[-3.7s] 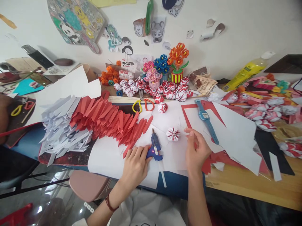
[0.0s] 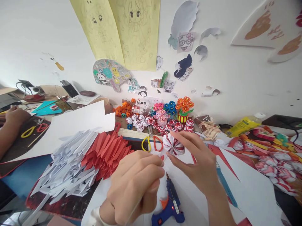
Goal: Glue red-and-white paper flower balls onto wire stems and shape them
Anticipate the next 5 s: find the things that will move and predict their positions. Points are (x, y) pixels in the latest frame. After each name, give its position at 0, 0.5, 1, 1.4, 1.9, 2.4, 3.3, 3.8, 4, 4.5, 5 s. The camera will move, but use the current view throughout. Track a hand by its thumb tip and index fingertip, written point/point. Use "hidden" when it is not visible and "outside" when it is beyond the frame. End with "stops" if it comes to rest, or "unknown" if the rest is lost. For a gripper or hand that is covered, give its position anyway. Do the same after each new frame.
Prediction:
red-and-white paper flower ball: (174, 144) (170, 148) (167, 151) (167, 152) (168, 151) (169, 148) (172, 147) (171, 146) (168, 151) (166, 153) (167, 154)
thin wire stem: hidden hidden (195, 95) (202, 84) (195, 80) (208, 82) (228, 75) (212, 77) (190, 85) (179, 93) (186, 91)
right hand: (172, 150)/(172, 133) (162, 151)/(161, 134) (156, 155)/(156, 142) (158, 155)/(157, 143) (158, 155)/(158, 144) (164, 153)/(162, 136) (169, 154)/(169, 138) (169, 155)/(167, 139) (166, 158)/(163, 142) (165, 159)/(159, 145) (163, 160)/(159, 144)

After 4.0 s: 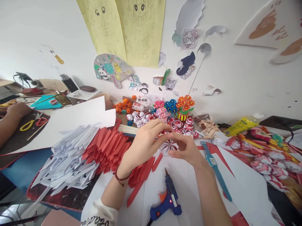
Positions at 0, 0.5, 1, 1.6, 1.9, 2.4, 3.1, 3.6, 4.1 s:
red-and-white paper flower ball: (169, 146) (167, 148) (167, 149) (171, 143) (175, 142) (175, 139) (172, 135) (170, 133) (169, 133)
thin wire stem: (193, 82) (183, 90) (189, 87) (218, 84) (249, 81) (233, 74) (227, 72) (223, 74) (210, 68)
left hand: (171, 133)/(173, 133) (169, 131)/(170, 137) (170, 133)/(170, 138) (172, 138)/(175, 129) (174, 135)/(179, 129) (174, 133)/(175, 128) (172, 129)/(174, 125) (170, 127)/(171, 125) (168, 126)/(170, 123)
right hand: (167, 153)/(164, 138) (166, 153)/(160, 140) (164, 154)/(160, 139) (167, 149)/(166, 134) (170, 148)/(170, 132) (171, 146)/(172, 127) (177, 135)/(174, 124) (176, 134)/(173, 124) (166, 143)/(171, 122)

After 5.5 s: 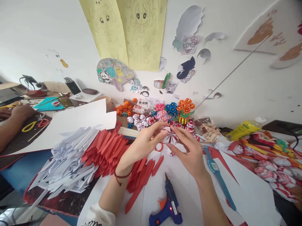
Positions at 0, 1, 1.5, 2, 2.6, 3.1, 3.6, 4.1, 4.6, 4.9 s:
red-and-white paper flower ball: (170, 136) (174, 134) stops
thin wire stem: (224, 80) (251, 86) (252, 86) (243, 88) (246, 91) (233, 86) (232, 67) (234, 58) (232, 74) (232, 70)
left hand: (168, 131)/(171, 127) (177, 141)/(177, 125) (176, 136)/(177, 126) (175, 133)/(177, 127) (175, 134)/(176, 125) (179, 141)/(178, 125) (178, 139)/(176, 124) (179, 138)/(176, 123) (180, 140)/(177, 125) (180, 140)/(176, 126)
right hand: (169, 143)/(172, 127) (181, 137)/(179, 126) (180, 134)/(179, 123) (179, 134)/(175, 126) (181, 135)/(178, 127) (182, 136)/(179, 126) (178, 141)/(182, 127) (181, 141)/(184, 133) stops

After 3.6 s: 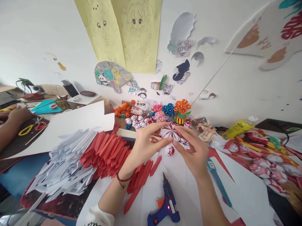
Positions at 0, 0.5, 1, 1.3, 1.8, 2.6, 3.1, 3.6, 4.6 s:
red-and-white paper flower ball: (170, 134) (171, 133) (170, 134) (170, 135) (171, 136) (171, 140) (167, 136) (166, 133) (162, 131)
thin wire stem: (218, 71) (219, 63) (219, 77) (219, 74) (223, 83) (208, 83) (189, 80) (178, 87) (162, 78)
left hand: (173, 139)/(170, 125) (173, 138)/(171, 124) (175, 139)/(172, 126) (174, 140)/(171, 126) (175, 141)/(171, 127) (174, 147)/(174, 129) (171, 142)/(168, 127) (169, 138)/(165, 123) (164, 132)/(162, 121)
right hand: (173, 141)/(176, 127) (176, 140)/(178, 132) (176, 141)/(178, 133) (176, 142)/(177, 133) (178, 143)/(178, 136) (179, 130)/(178, 132) (177, 133)/(176, 124) (168, 142)/(169, 124) (166, 140)/(169, 123)

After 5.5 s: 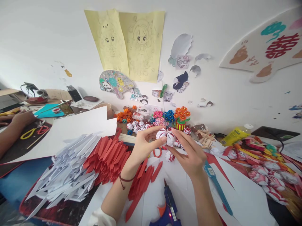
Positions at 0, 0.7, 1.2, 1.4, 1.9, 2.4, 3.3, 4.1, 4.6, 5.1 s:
thin wire stem: (162, 91) (166, 93) (165, 90) (173, 92) (194, 86) (207, 88) (177, 91) (162, 94) (159, 97) (159, 106)
left hand: (167, 138)/(166, 128) (169, 140)/(167, 129) (168, 139)/(165, 127) (170, 140)/(166, 127) (171, 143)/(168, 129) (172, 145)/(169, 130) (172, 143)/(168, 129) (168, 137)/(165, 128) (167, 136)/(164, 127) (163, 134)/(166, 128)
right hand: (170, 145)/(174, 132) (173, 145)/(175, 134) (181, 137)/(176, 126) (180, 133)/(168, 129) (177, 136)/(173, 140) (179, 138)/(170, 141) (180, 139)/(173, 125) (172, 143)/(172, 131) (171, 143)/(172, 130) (175, 143)/(175, 132)

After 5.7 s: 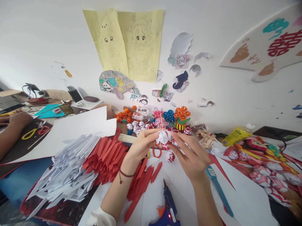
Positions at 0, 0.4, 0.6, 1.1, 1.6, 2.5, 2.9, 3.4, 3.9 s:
red-and-white paper flower ball: (164, 137) (164, 138) (163, 138) (163, 136) (171, 142) (173, 146) (171, 142) (172, 139) (173, 146)
thin wire stem: (160, 113) (160, 110) (160, 109) (165, 93) (206, 95) (215, 97) (207, 88) (224, 84) (198, 79)
left hand: (161, 134)/(166, 130) (162, 134)/(166, 129) (162, 136)/(165, 128) (165, 138)/(162, 126) (174, 150)/(173, 134) (177, 154)/(176, 136) (174, 148)/(172, 131) (174, 149)/(173, 129) (174, 159)/(174, 133)
right hand: (172, 143)/(172, 133) (172, 144)/(171, 136) (170, 146)/(172, 137) (167, 143)/(169, 132) (180, 139)/(176, 133) (181, 141)/(179, 135) (171, 151)/(173, 129) (172, 148)/(174, 130) (180, 155)/(176, 126)

